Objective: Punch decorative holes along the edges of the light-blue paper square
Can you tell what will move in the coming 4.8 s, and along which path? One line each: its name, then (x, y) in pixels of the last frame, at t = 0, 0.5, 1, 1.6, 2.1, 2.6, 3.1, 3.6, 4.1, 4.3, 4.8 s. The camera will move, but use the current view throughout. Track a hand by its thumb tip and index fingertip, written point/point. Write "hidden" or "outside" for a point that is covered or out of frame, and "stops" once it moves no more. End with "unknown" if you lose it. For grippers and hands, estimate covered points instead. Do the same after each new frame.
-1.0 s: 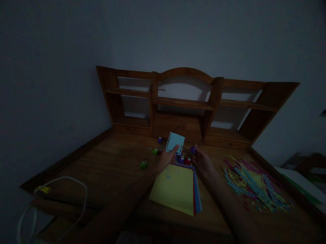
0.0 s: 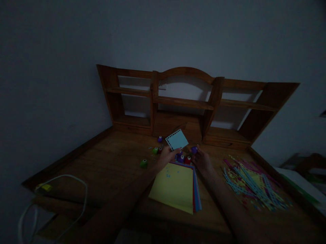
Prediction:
purple craft punch: (194, 150) (195, 149) (194, 150) (194, 150) (194, 150) (190, 150) (185, 150) stops

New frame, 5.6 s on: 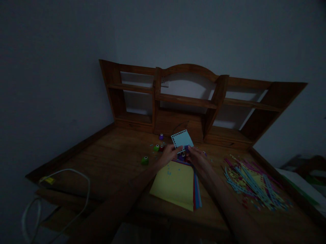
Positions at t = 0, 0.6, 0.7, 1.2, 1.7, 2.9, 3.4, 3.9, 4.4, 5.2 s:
right hand: (189, 149)/(188, 151) (189, 149)/(188, 151) (189, 149)/(189, 151) (189, 149)/(188, 151) (189, 148)/(189, 152) (189, 148)/(189, 154) (189, 148)/(190, 155) stops

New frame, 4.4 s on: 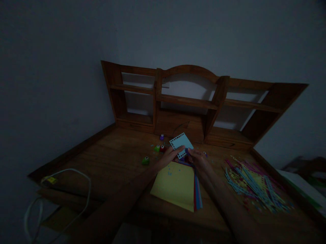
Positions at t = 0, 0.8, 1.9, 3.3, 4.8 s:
purple craft punch: (187, 151) (186, 151) (186, 151) (187, 150) (195, 149)
left hand: (183, 147)/(184, 148) (184, 148)/(184, 148) (183, 148)/(183, 148) (183, 147)/(183, 147) (180, 144)/(180, 142)
right hand: (189, 150)/(191, 158) (189, 151)/(190, 157) (189, 150)/(191, 158) (190, 149)/(189, 154) (198, 144)/(192, 149)

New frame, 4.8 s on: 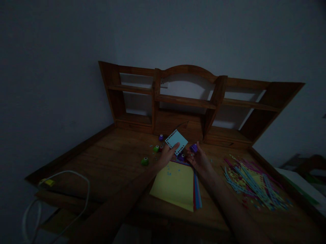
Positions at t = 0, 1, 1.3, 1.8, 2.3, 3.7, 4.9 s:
purple craft punch: (194, 148) (190, 149) (194, 145) (185, 150) (185, 152) (185, 152) (182, 155)
right hand: (197, 143)/(191, 149) (194, 143)/(184, 151) (199, 143)/(192, 146) (189, 149)/(188, 148) (187, 149)/(185, 150) (186, 150)/(188, 156) (184, 153)/(183, 154)

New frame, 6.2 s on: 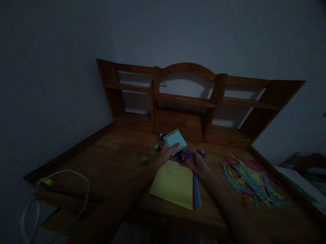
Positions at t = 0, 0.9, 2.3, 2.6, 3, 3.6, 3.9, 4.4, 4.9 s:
light-blue paper square: (175, 142) (171, 139) (176, 139) (177, 140) (177, 140) (177, 140) (177, 141) (177, 141) (171, 137)
purple craft punch: hidden (181, 156) (173, 164) stops
left hand: (179, 144)/(178, 143) (172, 138)/(174, 142) (177, 140)/(178, 150) (176, 139)/(178, 151) (176, 139)/(178, 150) (176, 139)/(177, 150) (176, 140)/(177, 150) (176, 140)/(178, 150) (170, 136)/(174, 148)

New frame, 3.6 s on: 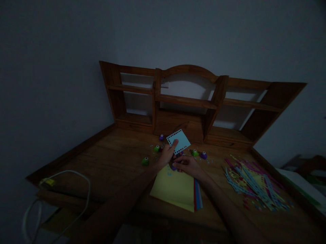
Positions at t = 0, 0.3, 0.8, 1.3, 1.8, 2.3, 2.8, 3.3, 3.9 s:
light-blue paper square: (178, 142) (178, 142) (178, 142) (172, 138) (175, 139) (176, 140) (175, 139) (175, 139) (178, 141)
red craft punch: hidden hidden hidden (188, 159) (188, 159) (188, 159) (188, 159) (190, 158) (200, 147)
left hand: (177, 141)/(178, 152) (177, 141)/(178, 151) (178, 141)/(179, 151) (171, 137)/(175, 149) (174, 139)/(176, 148) (178, 142)/(178, 146) unknown
right hand: (175, 166)/(174, 164) (175, 166)/(174, 164) (175, 166)/(174, 164) (198, 146)/(196, 150) (197, 148)/(195, 151) (203, 147)/(201, 150) (192, 155)/(191, 154) (189, 158)/(189, 155) (201, 149)/(201, 146)

